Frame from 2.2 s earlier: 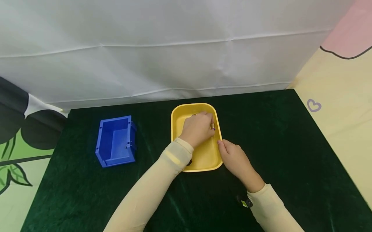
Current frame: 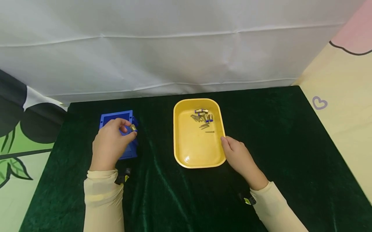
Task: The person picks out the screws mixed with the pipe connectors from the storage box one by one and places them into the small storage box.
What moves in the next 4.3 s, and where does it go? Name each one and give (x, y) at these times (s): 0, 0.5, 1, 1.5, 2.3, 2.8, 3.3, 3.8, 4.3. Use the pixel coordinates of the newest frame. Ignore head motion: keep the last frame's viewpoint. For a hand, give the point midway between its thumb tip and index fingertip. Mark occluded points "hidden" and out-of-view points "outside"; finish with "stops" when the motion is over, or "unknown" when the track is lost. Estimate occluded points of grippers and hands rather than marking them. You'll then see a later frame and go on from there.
metal pipe connector with blue ring: (134, 128) (131, 131) (122, 130) (123, 132) (125, 138) (126, 137) hidden hidden hidden
left hand: (129, 128) (126, 133) (117, 131) (117, 133) (120, 138) (122, 137) (124, 139) (122, 125) (134, 118)

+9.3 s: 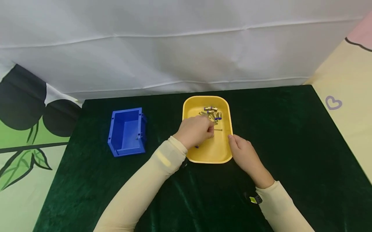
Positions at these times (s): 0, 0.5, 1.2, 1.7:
left hand: (205, 134) (211, 127) (208, 127) (207, 124)

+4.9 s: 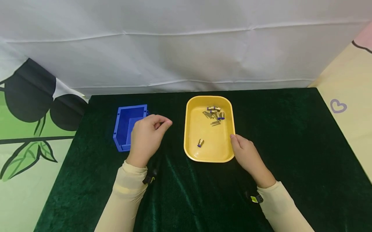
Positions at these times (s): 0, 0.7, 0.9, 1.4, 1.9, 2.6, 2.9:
left hand: (165, 122) (200, 109) (206, 107) (209, 116) (208, 121) (206, 121) (208, 117)

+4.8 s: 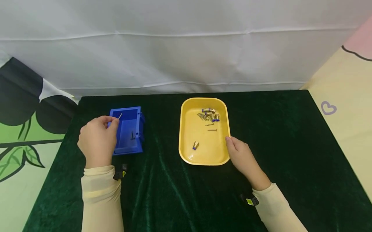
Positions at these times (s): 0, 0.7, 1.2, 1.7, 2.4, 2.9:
thin silver screw: (120, 117) (131, 128) (133, 132) (134, 133) (136, 136) (136, 136)
left hand: (110, 118) (122, 127) (126, 128) (147, 116) (200, 120) (213, 111)

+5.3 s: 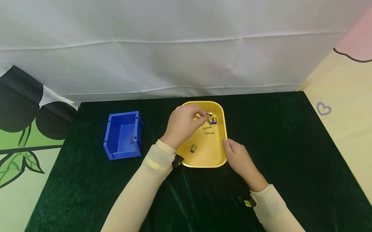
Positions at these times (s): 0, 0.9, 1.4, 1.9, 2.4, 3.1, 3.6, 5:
thin silver screw: hidden hidden (124, 135) (129, 138) (129, 140) hidden hidden (130, 141)
left hand: (200, 118) (137, 129) (118, 132) (122, 135) (123, 137) (126, 129) (159, 122) (210, 120)

